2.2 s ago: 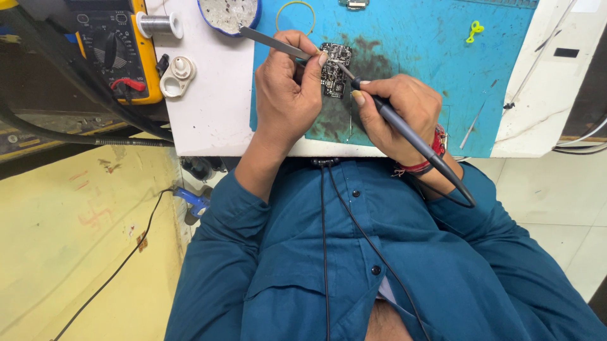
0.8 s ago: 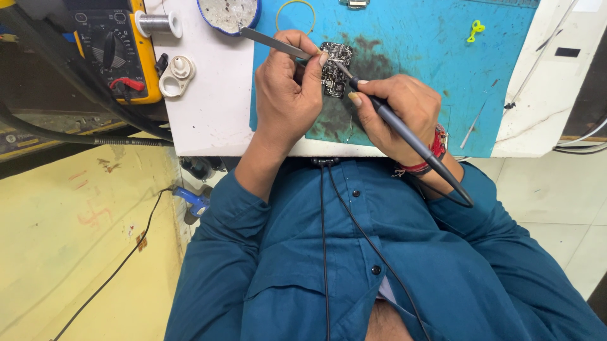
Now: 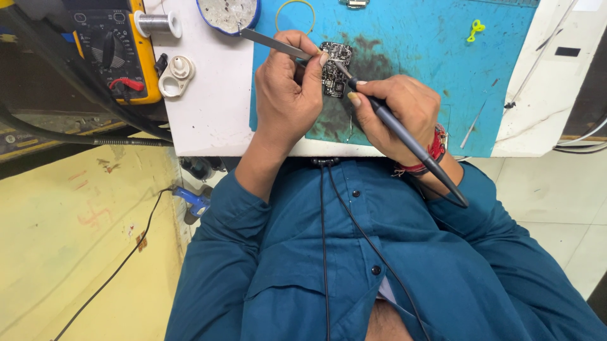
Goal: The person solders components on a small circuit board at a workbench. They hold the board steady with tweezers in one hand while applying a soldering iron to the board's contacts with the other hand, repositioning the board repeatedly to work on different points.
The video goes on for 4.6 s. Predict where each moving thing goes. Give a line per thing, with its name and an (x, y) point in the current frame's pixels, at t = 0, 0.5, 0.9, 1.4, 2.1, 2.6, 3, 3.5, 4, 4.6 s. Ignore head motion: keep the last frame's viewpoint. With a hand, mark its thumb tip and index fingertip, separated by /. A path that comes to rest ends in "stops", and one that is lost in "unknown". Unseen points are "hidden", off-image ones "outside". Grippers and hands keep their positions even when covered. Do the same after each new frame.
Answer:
blue-grey soldering iron: (399, 130) (400, 131) (401, 131) (401, 131) (392, 123) (372, 113) (399, 122) (406, 131) stops
right hand: (355, 95)/(365, 88) (357, 94)/(367, 90) (357, 94)/(366, 90) (356, 95)/(366, 91) (353, 92)/(358, 74) (347, 92)/(349, 66) (361, 93)/(376, 75) (358, 96)/(363, 89) (359, 94)/(364, 87) (358, 93)/(365, 84)

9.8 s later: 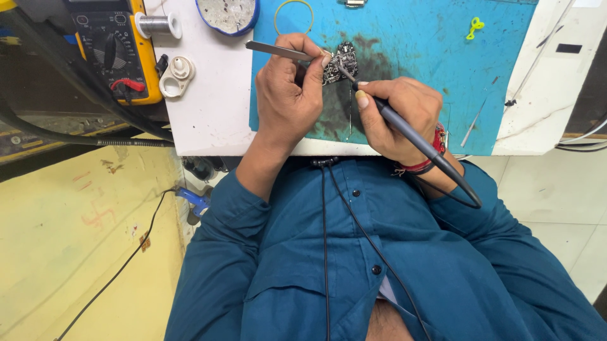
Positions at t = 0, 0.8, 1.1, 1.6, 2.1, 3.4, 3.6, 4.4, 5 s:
right hand: (360, 93)/(365, 88) (364, 89)/(381, 75) (358, 92)/(373, 87) (361, 90)/(372, 87) (363, 89)/(372, 86) (355, 92)/(366, 82) stops

